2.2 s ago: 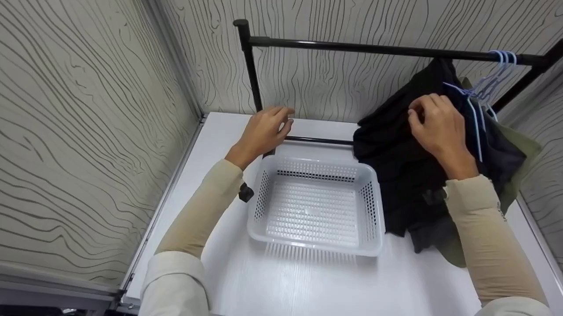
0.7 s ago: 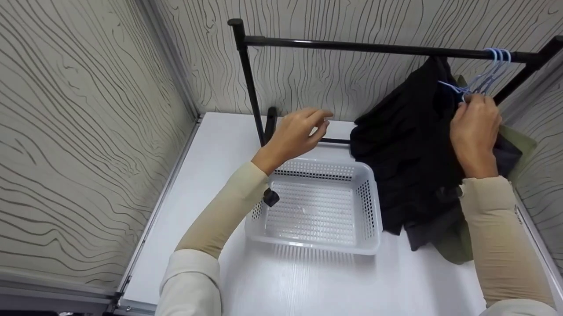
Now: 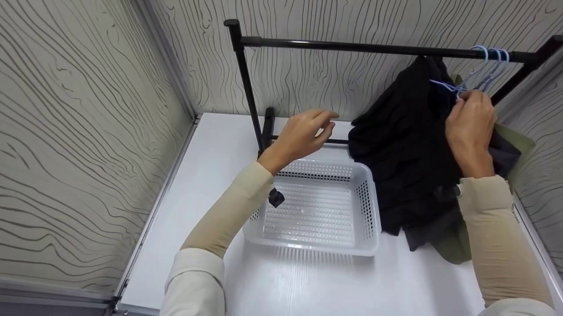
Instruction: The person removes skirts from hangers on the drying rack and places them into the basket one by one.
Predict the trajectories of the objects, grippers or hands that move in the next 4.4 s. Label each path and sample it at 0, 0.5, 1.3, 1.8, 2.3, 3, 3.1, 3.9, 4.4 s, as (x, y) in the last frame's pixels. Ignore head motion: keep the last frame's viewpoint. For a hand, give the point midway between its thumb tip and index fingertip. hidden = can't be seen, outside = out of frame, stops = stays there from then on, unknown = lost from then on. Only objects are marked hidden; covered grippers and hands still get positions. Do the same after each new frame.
black pleated skirt: (408, 149) (410, 151) (414, 154) (417, 155) (424, 161) (428, 162) (428, 162) (425, 163) (421, 161)
left hand: (342, 129) (346, 128) (354, 125) (354, 122) (356, 114) (353, 100) (354, 98) (357, 101) (355, 104)
right hand: (468, 105) (466, 102) (469, 96) (467, 94) (467, 95) (469, 93) (470, 93) (467, 91) (464, 88)

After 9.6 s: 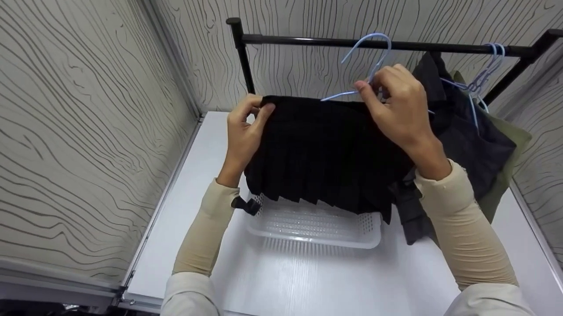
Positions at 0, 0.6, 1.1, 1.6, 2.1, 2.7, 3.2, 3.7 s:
light blue wire hanger: (370, 86) (374, 88) (375, 87) (378, 88) (378, 84) (380, 89) stops
left hand: (280, 114) (280, 115) (277, 118) (278, 119) (285, 118) (280, 122) (275, 124) (275, 125)
right hand: (372, 97) (377, 98) (379, 98) (381, 97) (376, 95) (382, 102) (383, 101) (387, 102)

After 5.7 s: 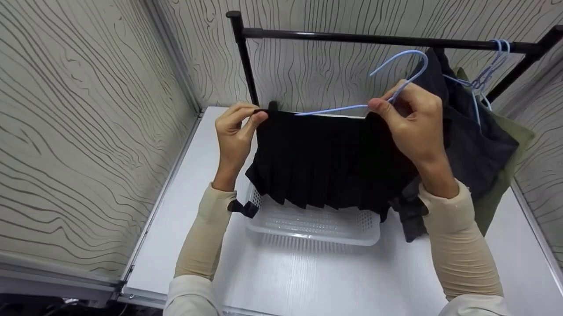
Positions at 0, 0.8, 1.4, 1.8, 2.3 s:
light blue wire hanger: (388, 103) (391, 102) (391, 100) (395, 97) (398, 86)
right hand: (382, 113) (385, 111) (385, 109) (389, 105) (397, 90)

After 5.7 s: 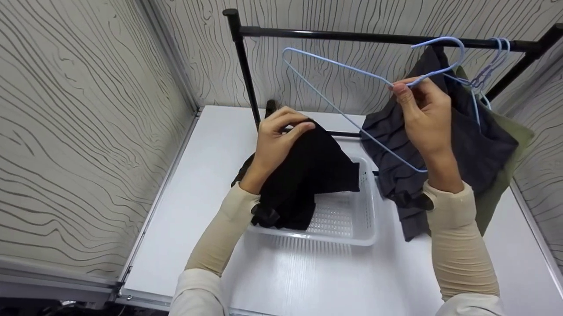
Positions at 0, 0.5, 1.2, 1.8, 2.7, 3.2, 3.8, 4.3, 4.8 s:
black pleated skirt: (304, 171) (308, 176) (313, 184) (313, 190) (312, 199) (311, 205) (310, 206) (309, 206) (309, 201)
light blue wire hanger: (391, 92) (396, 91) (408, 91) (417, 89) (423, 86) (427, 84) (428, 84) (426, 84) (422, 85)
left hand: (319, 132) (332, 138) (343, 150) (345, 161) (344, 176) (349, 194) (348, 203) (343, 204) (346, 214)
right hand: (401, 94) (404, 94) (417, 96) (423, 91) (434, 89) (436, 89) (435, 88) (434, 86) (431, 90)

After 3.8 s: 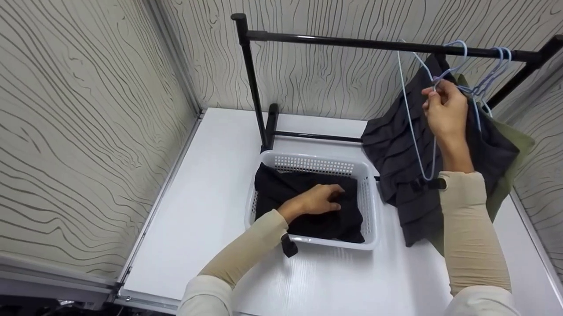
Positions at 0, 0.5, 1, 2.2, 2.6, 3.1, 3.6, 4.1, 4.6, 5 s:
left hand: (349, 207) (344, 208) (347, 219) (345, 222) (345, 216) (353, 201) (380, 189) (413, 186) (427, 187) (427, 185)
right hand: (437, 95) (437, 93) (433, 97) (432, 97) (441, 96) (458, 102) (478, 111) stops

